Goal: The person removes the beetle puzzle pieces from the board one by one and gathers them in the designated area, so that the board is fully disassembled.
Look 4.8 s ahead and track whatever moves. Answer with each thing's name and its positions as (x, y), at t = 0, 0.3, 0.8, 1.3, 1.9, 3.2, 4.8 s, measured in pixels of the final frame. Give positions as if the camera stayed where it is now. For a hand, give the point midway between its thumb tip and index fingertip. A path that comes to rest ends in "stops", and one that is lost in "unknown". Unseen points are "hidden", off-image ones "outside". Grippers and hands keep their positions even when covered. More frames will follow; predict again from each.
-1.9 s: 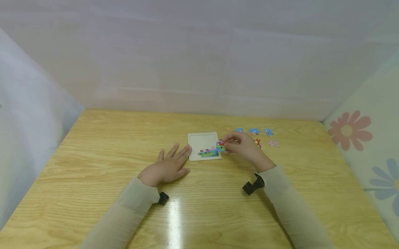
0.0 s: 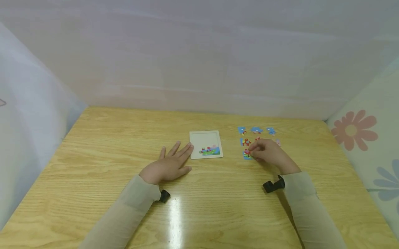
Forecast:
right hand: (245, 152) (243, 150) (229, 150) (215, 152) (205, 153) (205, 151) (208, 146)

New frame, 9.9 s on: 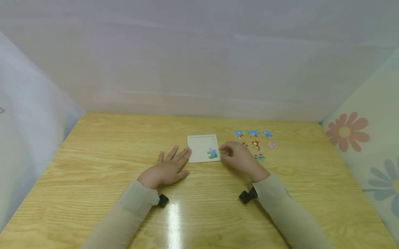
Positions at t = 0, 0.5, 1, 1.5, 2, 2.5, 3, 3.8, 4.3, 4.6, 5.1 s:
blue, green and pink corner puzzle piece: (212, 154) (213, 154) (212, 153) (213, 153) (213, 153) (212, 154) (213, 153) (229, 150) (247, 150) (258, 153) (271, 155)
right hand: (215, 154) (208, 154) (209, 154) (209, 154) (210, 154) (210, 153) (210, 151) (227, 147) (245, 147) (256, 148) (269, 150)

